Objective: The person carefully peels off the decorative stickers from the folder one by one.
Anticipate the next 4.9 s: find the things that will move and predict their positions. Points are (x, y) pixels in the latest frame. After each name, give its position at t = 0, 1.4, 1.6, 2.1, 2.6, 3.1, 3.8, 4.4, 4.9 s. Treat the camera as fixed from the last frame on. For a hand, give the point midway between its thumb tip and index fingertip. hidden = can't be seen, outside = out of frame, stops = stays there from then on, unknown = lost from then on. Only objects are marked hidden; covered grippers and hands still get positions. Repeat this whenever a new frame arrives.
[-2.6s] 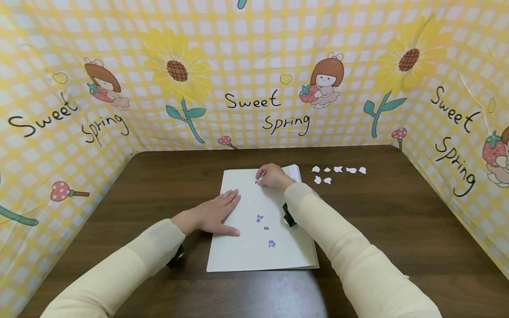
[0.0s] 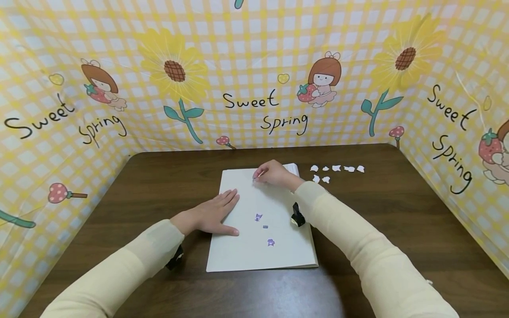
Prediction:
small purple sticker with white back: (255, 180) (291, 170) (298, 170) (318, 172) (332, 172) (336, 176) stops
right hand: (247, 178) (285, 170) (291, 170) (309, 171) (323, 173) (326, 176) stops

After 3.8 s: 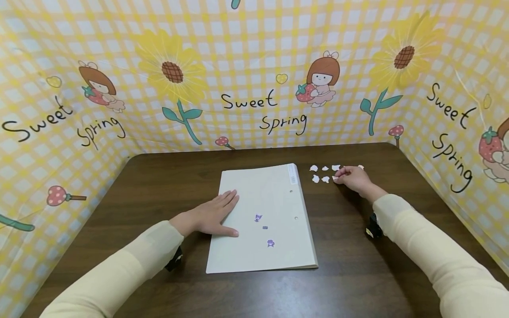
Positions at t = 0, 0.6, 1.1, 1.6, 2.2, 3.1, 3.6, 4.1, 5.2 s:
right hand: (325, 178) (325, 179) (325, 178) (325, 173) (307, 172) (264, 193) (253, 209) (251, 216) (249, 217)

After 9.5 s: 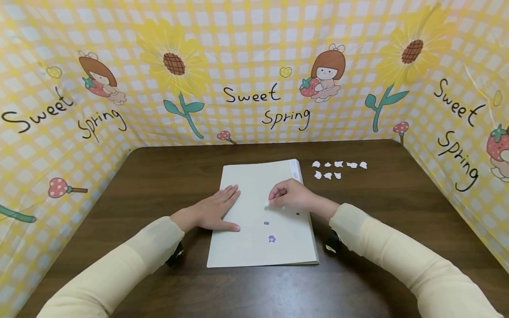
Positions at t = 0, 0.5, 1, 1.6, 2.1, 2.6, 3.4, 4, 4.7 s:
purple cartoon character sticker: (267, 203) (281, 194) (302, 186) (332, 176) (348, 174) stops
right hand: (262, 201) (273, 191) (293, 183) (324, 174) (339, 170) (339, 172) (338, 176) (338, 176) (339, 171)

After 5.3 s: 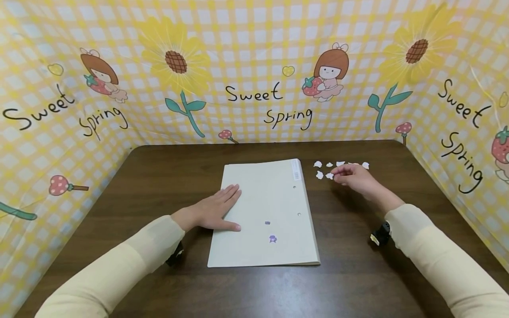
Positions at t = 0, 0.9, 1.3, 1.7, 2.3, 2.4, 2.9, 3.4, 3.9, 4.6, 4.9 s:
right hand: (323, 176) (273, 203) (263, 214) (260, 221) stops

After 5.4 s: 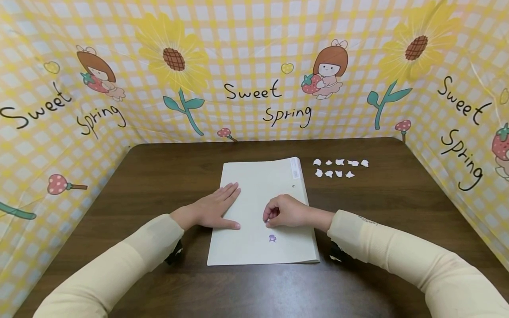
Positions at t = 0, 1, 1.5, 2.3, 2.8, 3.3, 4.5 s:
tiny rectangular purple sticker: (267, 221) (265, 221) (266, 222) (269, 214) (275, 208) (290, 197) (345, 173)
right hand: (258, 222) (256, 222) (259, 222) (262, 213) (267, 209) (282, 198) (334, 172)

